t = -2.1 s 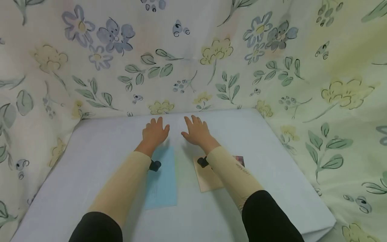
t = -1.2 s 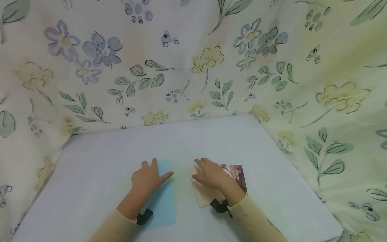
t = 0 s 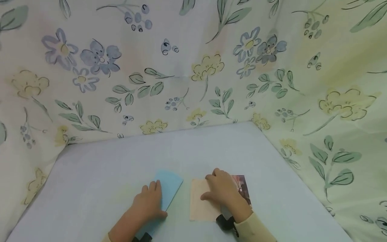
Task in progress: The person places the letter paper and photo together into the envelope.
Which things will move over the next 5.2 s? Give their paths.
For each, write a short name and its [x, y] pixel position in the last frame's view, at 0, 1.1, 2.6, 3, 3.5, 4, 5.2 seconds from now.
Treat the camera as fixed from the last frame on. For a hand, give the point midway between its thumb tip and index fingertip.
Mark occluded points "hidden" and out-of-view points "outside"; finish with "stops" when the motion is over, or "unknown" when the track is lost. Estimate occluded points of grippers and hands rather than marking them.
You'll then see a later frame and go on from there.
light blue envelope: [157, 202] [147, 199] [147, 198] [146, 196] [146, 196] stops
peach letter paper: [206, 200] [204, 208] [201, 192] [201, 188] [200, 181] stops
left hand: [161, 200] [157, 195] [156, 195] [154, 194] [155, 194] [156, 195] [158, 195]
right hand: [204, 191] [209, 189] [213, 179] [214, 177] [215, 175] [214, 176] [213, 179]

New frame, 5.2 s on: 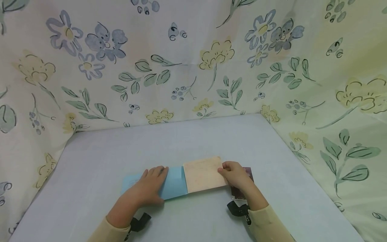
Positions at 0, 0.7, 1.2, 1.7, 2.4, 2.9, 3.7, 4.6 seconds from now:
peach letter paper: [204, 175] [204, 176] [204, 175] [203, 175] [201, 176] [200, 178] stops
left hand: [164, 186] [166, 185] [167, 187] [169, 187] [169, 189] [170, 188] [171, 189] [174, 189]
right hand: [219, 171] [219, 171] [218, 169] [216, 170] [212, 173] [208, 175] [207, 177] [203, 178]

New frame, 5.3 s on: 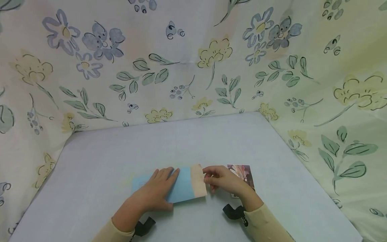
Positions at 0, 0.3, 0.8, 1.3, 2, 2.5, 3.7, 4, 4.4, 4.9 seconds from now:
light blue envelope: [164, 187] [167, 188] [169, 189] [171, 191] [173, 193] [175, 196] [180, 199] [178, 198] [177, 196] [171, 191]
left hand: [176, 188] [178, 190] [180, 191] [181, 192] [184, 195] [186, 197] [190, 201] unknown
right hand: [202, 178] [201, 182] [201, 186] [202, 187] [202, 183] [200, 180] [194, 181] [194, 181] [198, 179] [200, 172]

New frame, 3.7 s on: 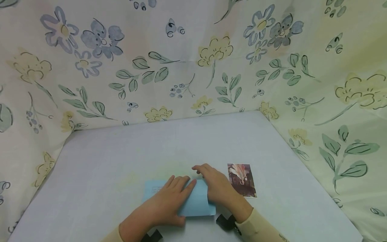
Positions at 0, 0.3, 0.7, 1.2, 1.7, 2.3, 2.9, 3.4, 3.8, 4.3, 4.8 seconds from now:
light blue envelope: [180, 198] [178, 197] [177, 195] [171, 190] [169, 189] [168, 188] [166, 186] stops
glossy dark purple photo: [242, 180] [242, 180] [242, 180] [242, 180] [242, 180] [242, 180] [240, 182] [239, 183] [236, 185] [232, 181] [227, 176]
right hand: [194, 180] [194, 180] [198, 178] [201, 172] [219, 167] [233, 167] [236, 174] [238, 171] [239, 166] [238, 163] [237, 159]

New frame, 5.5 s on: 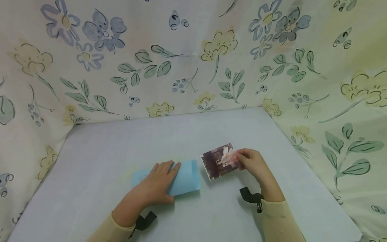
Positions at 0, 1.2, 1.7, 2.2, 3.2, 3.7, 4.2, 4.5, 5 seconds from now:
glossy dark purple photo: [220, 161] [210, 166] [208, 169] [204, 173] stops
right hand: [236, 155] [227, 162] [221, 166] [213, 172] stops

